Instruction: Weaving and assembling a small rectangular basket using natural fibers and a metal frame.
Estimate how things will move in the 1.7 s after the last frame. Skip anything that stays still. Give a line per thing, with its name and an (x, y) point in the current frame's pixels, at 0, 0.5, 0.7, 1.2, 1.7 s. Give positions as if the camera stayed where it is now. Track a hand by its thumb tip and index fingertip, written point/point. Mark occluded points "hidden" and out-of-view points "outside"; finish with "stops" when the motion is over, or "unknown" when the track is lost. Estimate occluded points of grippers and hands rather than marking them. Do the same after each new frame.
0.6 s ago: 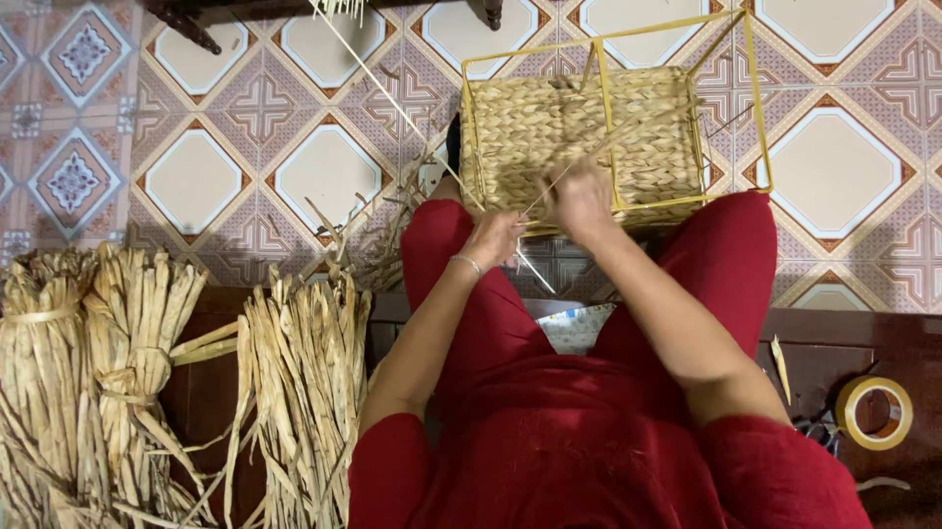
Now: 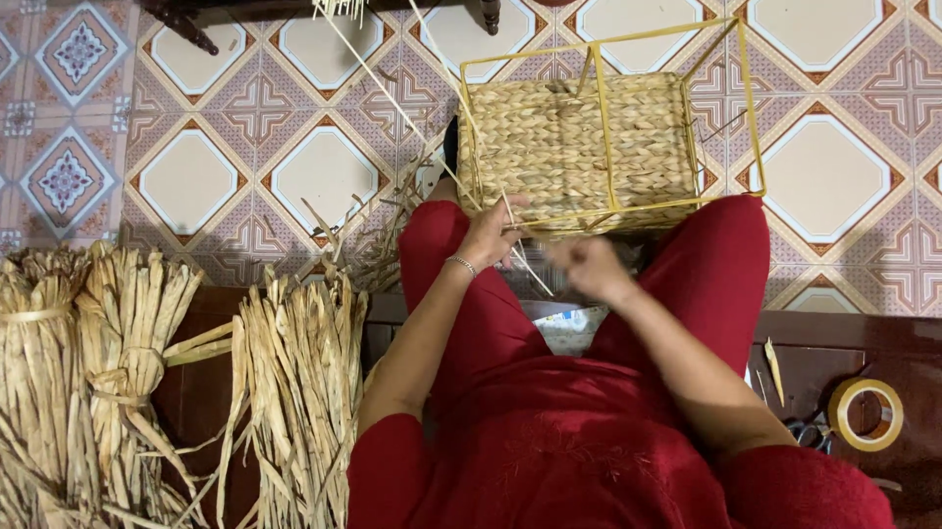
thin pale bamboo strip: (474, 125) (532, 198) (567, 185) (541, 171) (493, 102)
long pale bamboo strip: (430, 147) (433, 146) (435, 148) (436, 152) (416, 120)
dried water hyacinth strand: hidden (562, 201) (549, 195) (585, 176) hidden
left hand: (523, 237)/(525, 202) (529, 227)/(533, 214) (522, 220)/(520, 228) (525, 226)/(531, 232) (506, 197)/(504, 177)
right hand: (550, 251)/(550, 250) (580, 126)/(548, 150) (599, 114)/(555, 156) (597, 199)/(571, 212) (543, 244)/(545, 236)

